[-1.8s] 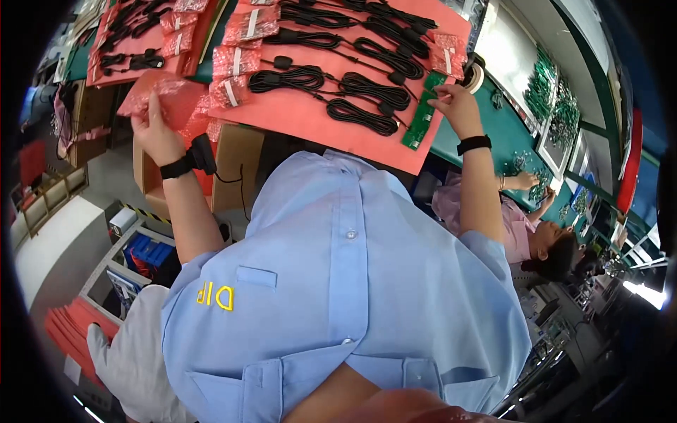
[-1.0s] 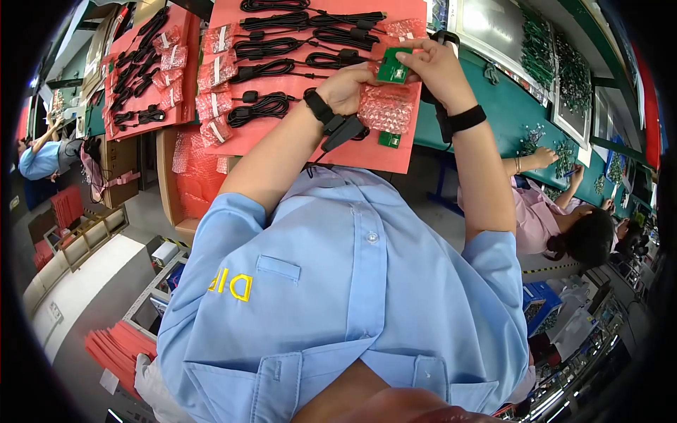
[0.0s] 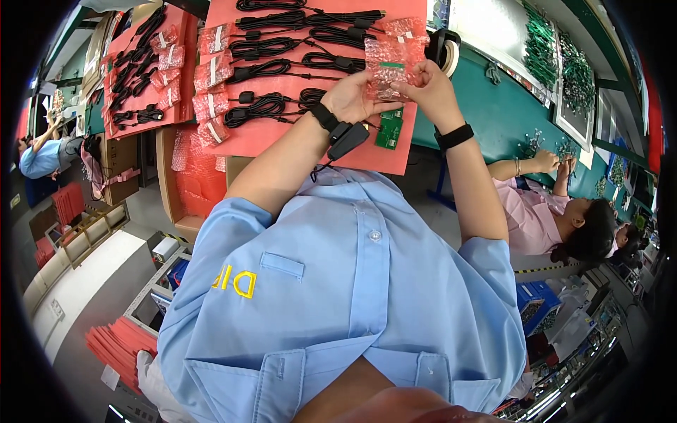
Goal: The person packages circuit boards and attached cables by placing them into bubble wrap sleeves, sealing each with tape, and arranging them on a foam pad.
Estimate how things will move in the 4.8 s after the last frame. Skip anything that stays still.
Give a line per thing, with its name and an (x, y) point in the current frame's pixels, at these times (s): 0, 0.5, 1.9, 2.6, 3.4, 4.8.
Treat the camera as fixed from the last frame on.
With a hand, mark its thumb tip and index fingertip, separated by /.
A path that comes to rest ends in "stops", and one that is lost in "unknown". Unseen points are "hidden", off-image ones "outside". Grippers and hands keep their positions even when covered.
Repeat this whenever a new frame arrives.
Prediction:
pink bubble wrap sleeve: (394, 70) (391, 90) (391, 86) (394, 81) (412, 40) (403, 53)
strip of white tape: hidden hidden (442, 107) (393, 80) (411, 39) hidden
left hand: (379, 69)/(399, 74) (377, 81)/(393, 83) (381, 79)/(386, 82) (385, 82)/(390, 80) (326, 86)/(317, 65) (175, 178)/(175, 177)
right hand: (397, 88)/(408, 69) (398, 87)/(392, 71) (442, 105)/(441, 107) (401, 92)/(424, 68) (419, 45)/(427, 34) (366, 65)/(364, 58)

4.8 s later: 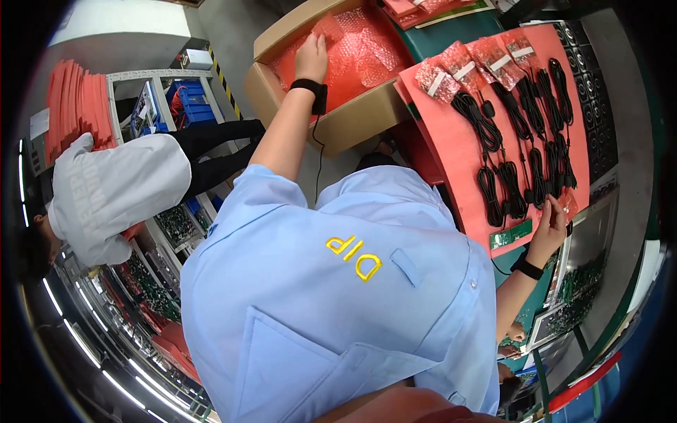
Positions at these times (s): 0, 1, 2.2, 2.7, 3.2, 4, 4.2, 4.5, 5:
pink bubble wrap sleeve: (326, 32) (498, 217) (507, 232) (517, 228) (510, 230) (509, 225) (515, 224) (519, 222) (522, 222)
left hand: (327, 41)/(323, 38) (514, 216)/(521, 219) (522, 227)/(521, 230) (524, 226)/(525, 234) (521, 218)/(521, 231) (522, 224)/(518, 227) (525, 224)/(522, 229) (524, 226)/(521, 226) (523, 224)/(523, 222)
right hand: (548, 203)/(549, 196) (527, 223)/(539, 222) (527, 239)/(540, 232) (514, 236)/(525, 230) (520, 237)/(523, 229) (540, 248)/(538, 243) (537, 237)/(532, 234) (517, 237)/(517, 238) (531, 243)/(537, 237)

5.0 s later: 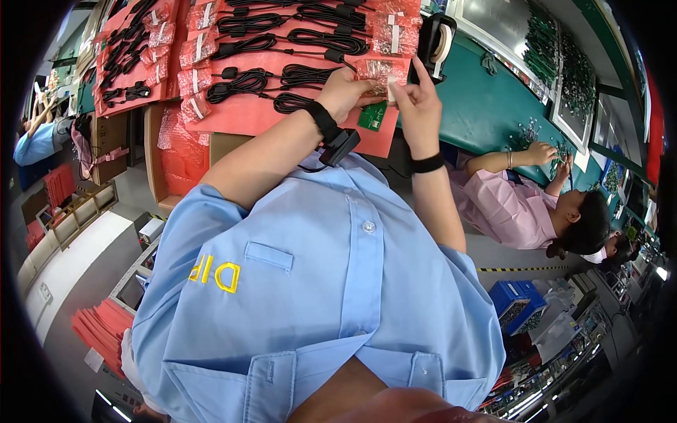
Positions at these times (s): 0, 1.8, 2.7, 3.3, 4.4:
small green circuit board: (372, 116) (372, 116) (374, 109) (376, 82) (371, 110)
pink bubble wrap sleeve: hidden hidden (158, 152) (353, 143) (363, 131)
strip of white tape: (391, 89) (386, 71) stops
left hand: (377, 80)/(381, 78) (204, 150)/(202, 152) (156, 145)/(153, 142) (339, 135)/(358, 132) (359, 107)/(377, 107)
right hand: (399, 83)/(406, 69) (381, 102)/(383, 92) (379, 126)/(386, 101) (370, 98)/(382, 69) (372, 127)/(380, 88)

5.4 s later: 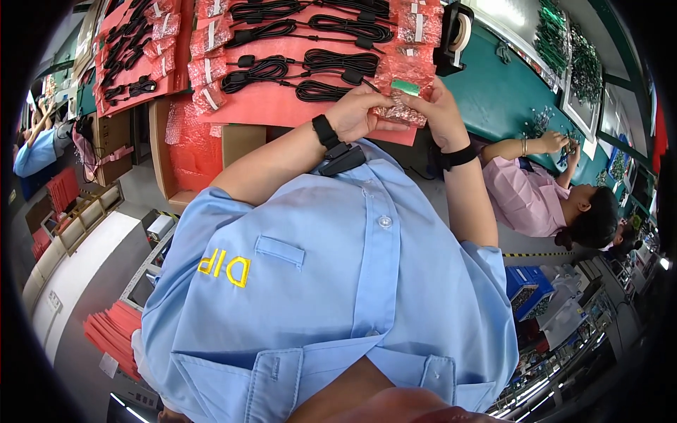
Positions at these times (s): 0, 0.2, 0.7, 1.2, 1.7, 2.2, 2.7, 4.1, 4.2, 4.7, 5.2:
pink bubble wrap sleeve: (419, 26) (419, 26) (419, 26) (419, 26) (419, 26) (419, 26) (419, 26) (419, 26) (419, 26) (442, 22) (277, 2)
pink bubble wrap sleeve: (410, 55) (410, 55) (410, 55) (410, 55) (410, 55) (410, 55) (410, 55) (410, 55) (410, 55) (438, 66) (275, 65)
pink bubble wrap sleeve: (403, 93) (398, 104) (399, 107) (395, 107) (401, 95) (399, 91) (402, 85) (404, 89) (401, 88) (429, 101) (291, 115)
strip of white tape: (419, 27) (419, 27) (419, 27) (419, 27) (419, 27) (419, 27) (419, 27) (419, 27) (419, 27) (444, 23) (282, 4)
strip of white tape: (410, 60) (410, 60) (410, 60) (410, 60) (410, 60) (410, 60) (410, 60) (410, 60) (410, 60) (437, 65) (269, 69)
strip of white tape: hidden hidden hidden hidden hidden (450, 66) (411, 90) (406, 91) (405, 90) (432, 103) (296, 116)
pink foam pad with black cables: (309, 44) (309, 44) (309, 44) (309, 44) (309, 44) (309, 44) (309, 44) (309, 44) (309, 44) (304, 39) (157, 83)
left hand: (389, 93)/(406, 92) (385, 89)/(404, 89) (387, 100)/(403, 94) (388, 93)/(404, 90) (394, 88)/(398, 84) (397, 90)/(400, 86) (397, 88)/(397, 78) (217, 58)/(205, 55) (196, 51)/(185, 57) (216, 39)/(208, 34) (110, 133)/(111, 123)
right hand: (408, 90)/(413, 70) (404, 97)/(404, 81) (410, 102)/(407, 94) (418, 107)/(411, 100) (469, 60)/(465, 62) (446, 78)/(446, 78) (416, 88)/(423, 72) (414, 92)/(432, 69) (413, 86)/(425, 71) (430, 80)/(443, 65) (292, 86)/(307, 45)

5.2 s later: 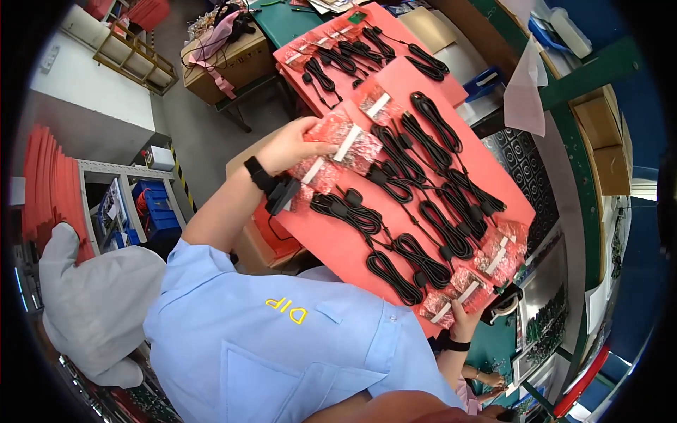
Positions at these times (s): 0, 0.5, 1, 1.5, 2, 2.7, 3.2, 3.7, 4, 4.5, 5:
pink bubble wrap sleeve: (497, 259) (439, 147) (433, 156) (421, 146) hidden hidden hidden hidden hidden hidden hidden
pink bubble wrap sleeve: (469, 290) (417, 183) (412, 182) (403, 168) (395, 159) (389, 154) (392, 154) (390, 155) (389, 156) (390, 155) (395, 158)
pink bubble wrap sleeve: (440, 310) (394, 212) (392, 206) (387, 192) (381, 182) (376, 177) (379, 177) stops
strip of white tape: (496, 261) (439, 147) (431, 160) (421, 148) hidden hidden hidden hidden hidden hidden hidden
strip of white tape: (468, 292) (416, 184) (412, 184) (403, 169) hidden hidden hidden hidden hidden hidden hidden
strip of white tape: (441, 312) (397, 215) (393, 207) (388, 193) hidden hidden hidden hidden hidden hidden hidden
pink foam pad with black cables: (410, 196) (349, 116) (354, 113) (351, 108) (340, 102) (336, 99) (342, 98) stops
left hand: (333, 149)/(332, 131) (273, 82)/(273, 73) (298, 82)/(297, 78) stops
right hand: (456, 299)/(477, 284) (408, 199)/(424, 185) (407, 194)/(419, 189) (383, 35)/(389, 38) (349, 28)/(358, 24) (363, 20)/(371, 9) (359, 24)/(356, 23) (351, 25)/(355, 22) (354, 26)/(355, 23) (358, 22)/(357, 19) (360, 18)/(357, 7)

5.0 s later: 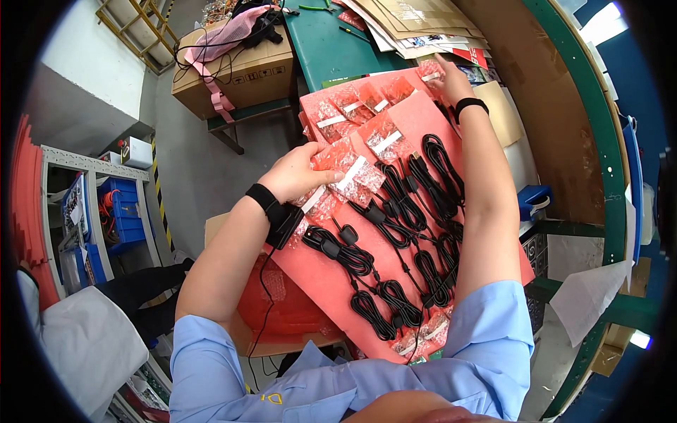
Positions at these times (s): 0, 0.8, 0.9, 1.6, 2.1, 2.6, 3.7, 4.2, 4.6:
pink bubble wrap sleeve: hidden (460, 305) (461, 306) (485, 265) (461, 251) (473, 279) hidden hidden hidden
pink bubble wrap sleeve: (435, 327) (432, 321) (432, 322) (442, 285) (424, 264) (442, 287) hidden hidden hidden
pink bubble wrap sleeve: (408, 344) (407, 339) (406, 340) (404, 301) (387, 277) (409, 293) hidden hidden hidden
strip of white tape: hidden (459, 306) (459, 307) (484, 264) (459, 252) (473, 279) hidden hidden hidden
strip of white tape: hidden (431, 323) (431, 324) (441, 285) (423, 265) (442, 287) hidden hidden hidden
strip of white tape: hidden (406, 340) (406, 341) (403, 301) (387, 278) (409, 293) hidden hidden hidden
pink foam pad with black cables: (396, 233) (403, 240) (403, 240) (418, 203) (403, 190) (421, 213) stops
left hand: (341, 176)/(329, 154) (329, 162)/(327, 152) (328, 163)/(327, 150) (359, 67)/(356, 59) (351, 73)/(333, 54) (253, 239)/(245, 215) (275, 335)/(266, 319) (261, 284)/(249, 276) (255, 291)/(252, 289)
right hand: (437, 77)/(438, 61) (457, 319)/(465, 309) (450, 321)/(457, 308) (464, 288)/(468, 277) (448, 276)/(451, 266) (428, 372)/(425, 357) (340, 402)/(332, 391) (386, 343)/(383, 338) (353, 362)/(350, 354)

